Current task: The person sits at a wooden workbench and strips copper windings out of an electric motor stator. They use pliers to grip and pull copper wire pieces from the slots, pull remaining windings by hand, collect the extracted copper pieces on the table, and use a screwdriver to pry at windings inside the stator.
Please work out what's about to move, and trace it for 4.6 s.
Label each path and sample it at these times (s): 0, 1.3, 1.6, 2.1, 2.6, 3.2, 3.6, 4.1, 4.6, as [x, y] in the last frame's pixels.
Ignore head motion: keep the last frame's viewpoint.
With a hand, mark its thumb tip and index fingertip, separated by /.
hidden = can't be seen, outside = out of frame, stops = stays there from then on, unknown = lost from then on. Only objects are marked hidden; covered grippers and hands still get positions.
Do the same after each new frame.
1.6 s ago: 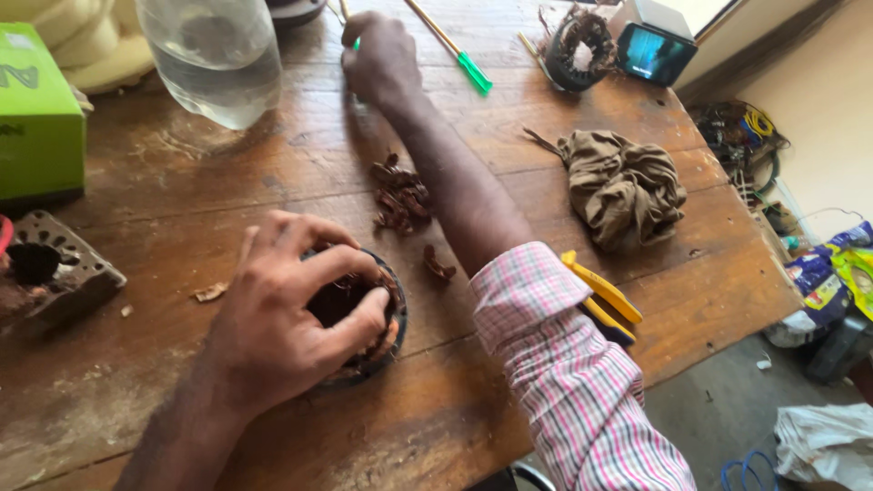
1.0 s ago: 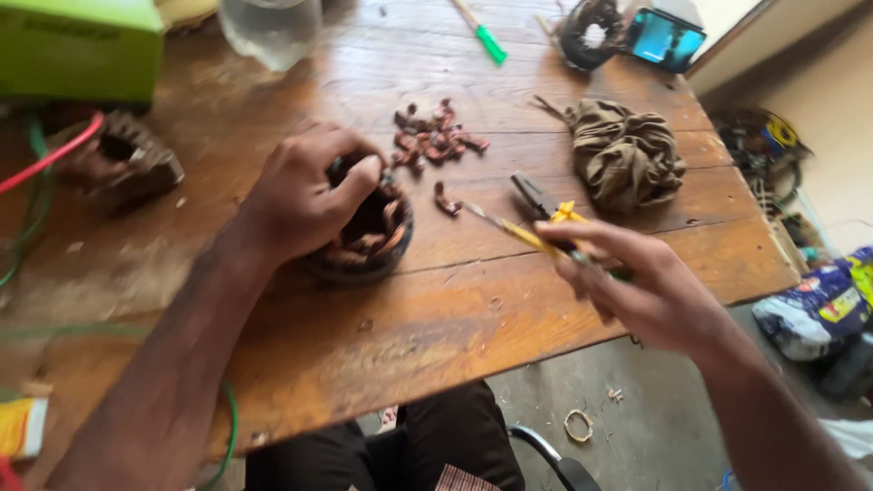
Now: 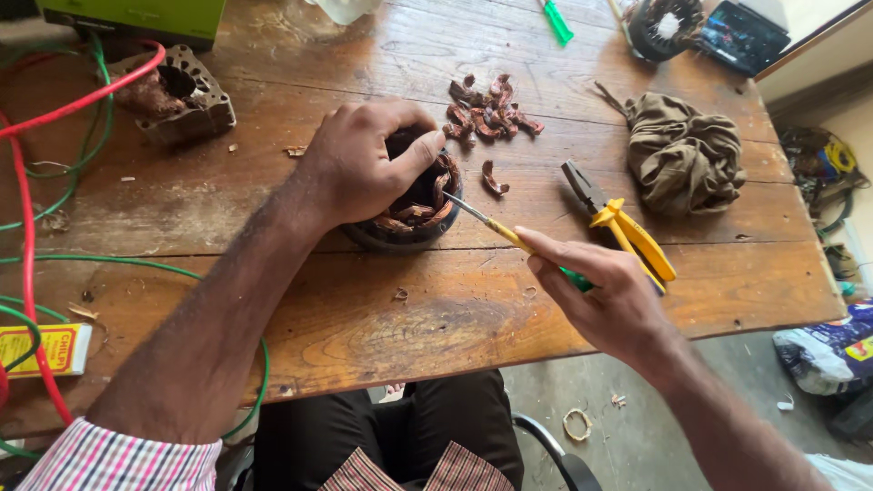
round motor stator with copper windings: [400, 195] [406, 192] [413, 191] [412, 198] [416, 219] [439, 267] [445, 263] [465, 259] [448, 248]
green-handled screwdriver with yellow shaft: [527, 245] [512, 232] [493, 239] [506, 250] [533, 286] [512, 369] [496, 375] [475, 381] [475, 363]
left hand: [438, 141]/[433, 133] [438, 137]/[431, 134] [436, 118]/[429, 125] [439, 133]/[429, 157] [458, 172]/[457, 169] [500, 196]/[468, 210] [482, 172]/[439, 205] [514, 165]/[477, 186] [500, 154]/[462, 170]
right hand: [534, 267]/[519, 224] [525, 249]/[507, 208] [506, 250]/[495, 206] [527, 275]/[521, 239] [560, 333]/[539, 275] [535, 401]/[514, 383] [507, 394]/[493, 410] [476, 386]/[467, 396] [503, 387]/[491, 408]

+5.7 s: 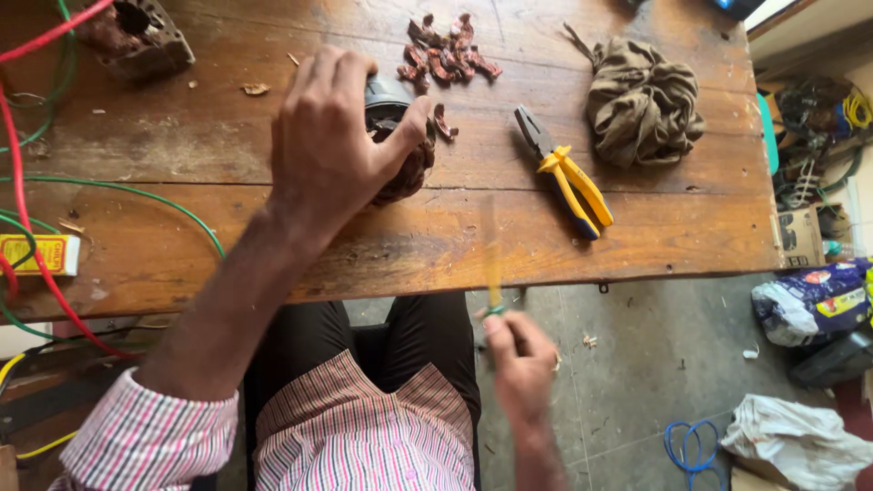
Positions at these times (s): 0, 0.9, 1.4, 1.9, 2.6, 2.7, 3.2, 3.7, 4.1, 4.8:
round motor stator with copper windings: [386, 143] [405, 138] [410, 132] [367, 70] [368, 76] stops
green-handled screwdriver with yellow shaft: [494, 286] [502, 132] stops
left hand: [420, 109]/[371, 80] [454, 142]/[399, 96] [436, 107]/[419, 81] [367, 52]/[351, 14] [373, 58]/[360, 41] [374, 57]/[361, 41] [372, 53]/[362, 37] [370, 55]/[364, 36] [368, 66]/[363, 66] [368, 67]/[365, 67]
right hand: [487, 318]/[482, 316] [521, 179]/[539, 164] [430, 165]/[451, 100] [394, 96]/[417, 33] [383, 132]/[401, 107] [368, 132]/[379, 104] [366, 139]/[372, 117] [371, 130]/[379, 114] [379, 108]/[388, 104] [374, 102]/[378, 83]

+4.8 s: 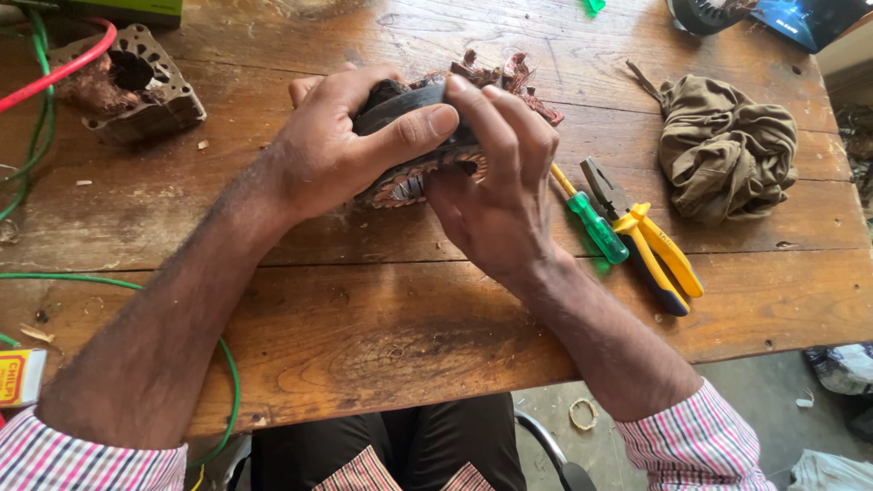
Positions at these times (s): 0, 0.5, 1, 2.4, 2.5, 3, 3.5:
left hand: [439, 132]/[421, 124] [435, 129]/[415, 129] [436, 123]/[405, 136] [425, 131]/[395, 160] [426, 133]/[402, 157] [436, 131]/[420, 148] [435, 131]/[405, 153]
right hand: [428, 166]/[437, 143] [430, 185]/[430, 155] [430, 199]/[432, 179] [421, 156]/[458, 93] [423, 166]/[446, 118] [497, 171]/[514, 180] [549, 149]/[560, 146]

